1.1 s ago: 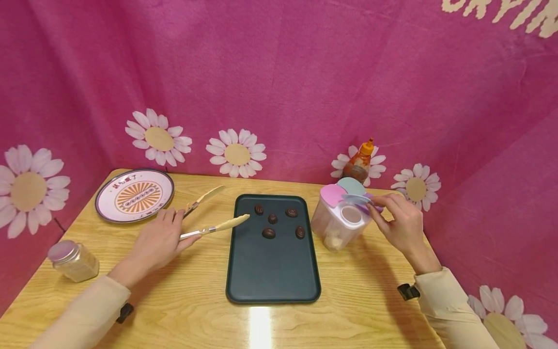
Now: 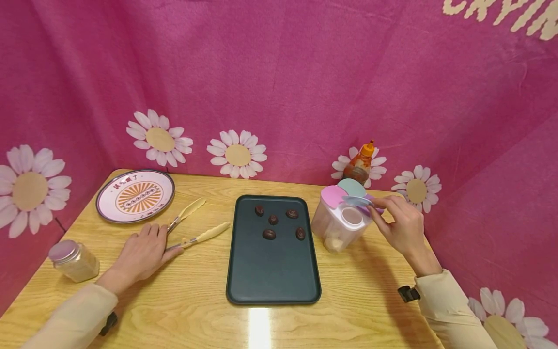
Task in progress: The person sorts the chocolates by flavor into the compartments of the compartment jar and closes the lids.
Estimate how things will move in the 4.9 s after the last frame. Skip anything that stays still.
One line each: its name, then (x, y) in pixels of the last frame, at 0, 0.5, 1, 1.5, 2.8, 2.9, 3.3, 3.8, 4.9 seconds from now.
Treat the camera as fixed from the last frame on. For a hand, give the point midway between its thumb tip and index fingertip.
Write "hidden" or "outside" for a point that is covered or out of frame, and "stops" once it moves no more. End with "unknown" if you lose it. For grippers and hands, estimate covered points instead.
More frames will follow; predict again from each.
left hand: (181, 237) (186, 226) (247, 212) (307, 214) (348, 210) (348, 213) (347, 218) (349, 220) (352, 221)
right hand: (369, 202) (369, 203) (369, 203) (369, 203) (366, 213) (365, 215) (360, 221) (360, 221) (366, 203)

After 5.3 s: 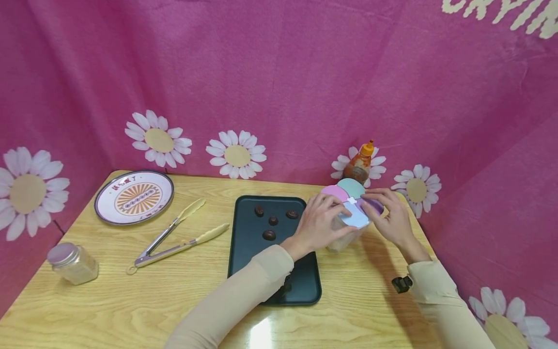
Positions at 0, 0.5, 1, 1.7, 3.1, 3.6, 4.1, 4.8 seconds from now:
left hand: (353, 221) (343, 216) (335, 205) (334, 199) (348, 215) (346, 213) (350, 203) (353, 197)
right hand: (363, 200) (371, 210) (367, 222) (357, 226) (357, 219) (363, 218) (370, 211) (375, 206)

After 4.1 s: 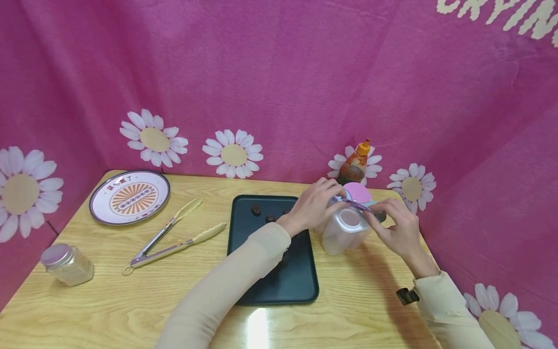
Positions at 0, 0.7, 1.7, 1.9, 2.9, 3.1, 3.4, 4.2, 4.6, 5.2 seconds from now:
metal tongs with yellow tips: (178, 235) (178, 235) (178, 235) (178, 235) (178, 235) (178, 236) (179, 236) (180, 230) (188, 222) (208, 237)
left hand: (347, 201) (350, 196) (277, 216) (261, 221) (175, 238) (174, 244) (175, 246) (178, 237) (185, 228) (209, 237)

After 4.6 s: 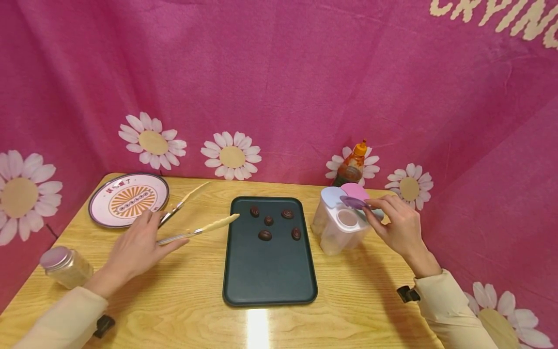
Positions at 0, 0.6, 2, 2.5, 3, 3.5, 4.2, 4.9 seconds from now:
metal tongs with yellow tips: (187, 222) (206, 237) (227, 240) (233, 232) (260, 222) (295, 215) (304, 214) (275, 214)
dark brown chocolate: (265, 235) (265, 235) (265, 234) (275, 225) (308, 216) (342, 212) hidden hidden
left hand: (183, 230) (208, 238) (227, 242) (235, 234) (261, 224) (291, 216) (299, 215) (274, 216)

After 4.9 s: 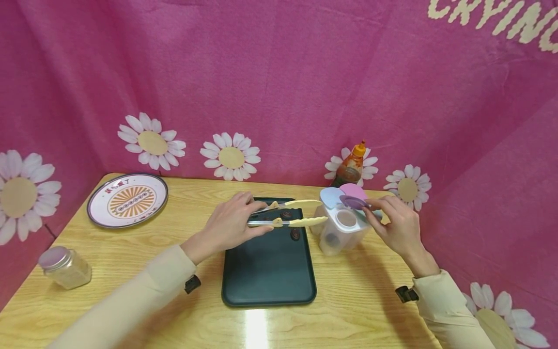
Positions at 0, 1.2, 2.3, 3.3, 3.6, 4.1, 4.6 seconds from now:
metal tongs with yellow tips: (275, 214) (259, 233) (265, 220) (302, 213) (301, 213) (287, 214) (248, 213)
dark brown chocolate: (295, 234) (295, 233) (308, 216) (347, 213) (344, 215) hidden hidden
left hand: (273, 217) (258, 234) (265, 223) (298, 216) (298, 216) (285, 215) (249, 216)

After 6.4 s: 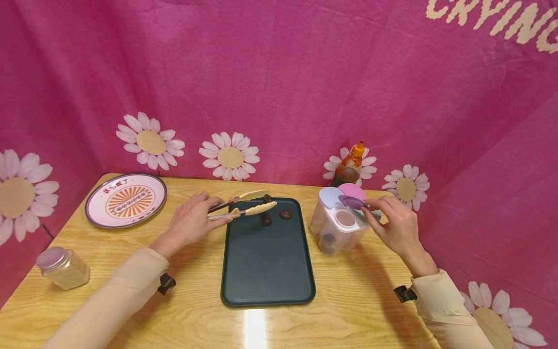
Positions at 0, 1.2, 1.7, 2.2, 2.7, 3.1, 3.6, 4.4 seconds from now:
metal tongs with yellow tips: (234, 207) (291, 220) (303, 218) (297, 217) (263, 216) (241, 219) (236, 222) (231, 224)
dark brown chocolate: (267, 199) (336, 215) (345, 215) hidden hidden hidden hidden hidden
left hand: (233, 209) (289, 222) (300, 221) (294, 220) (263, 218) (242, 221) (237, 223) (232, 226)

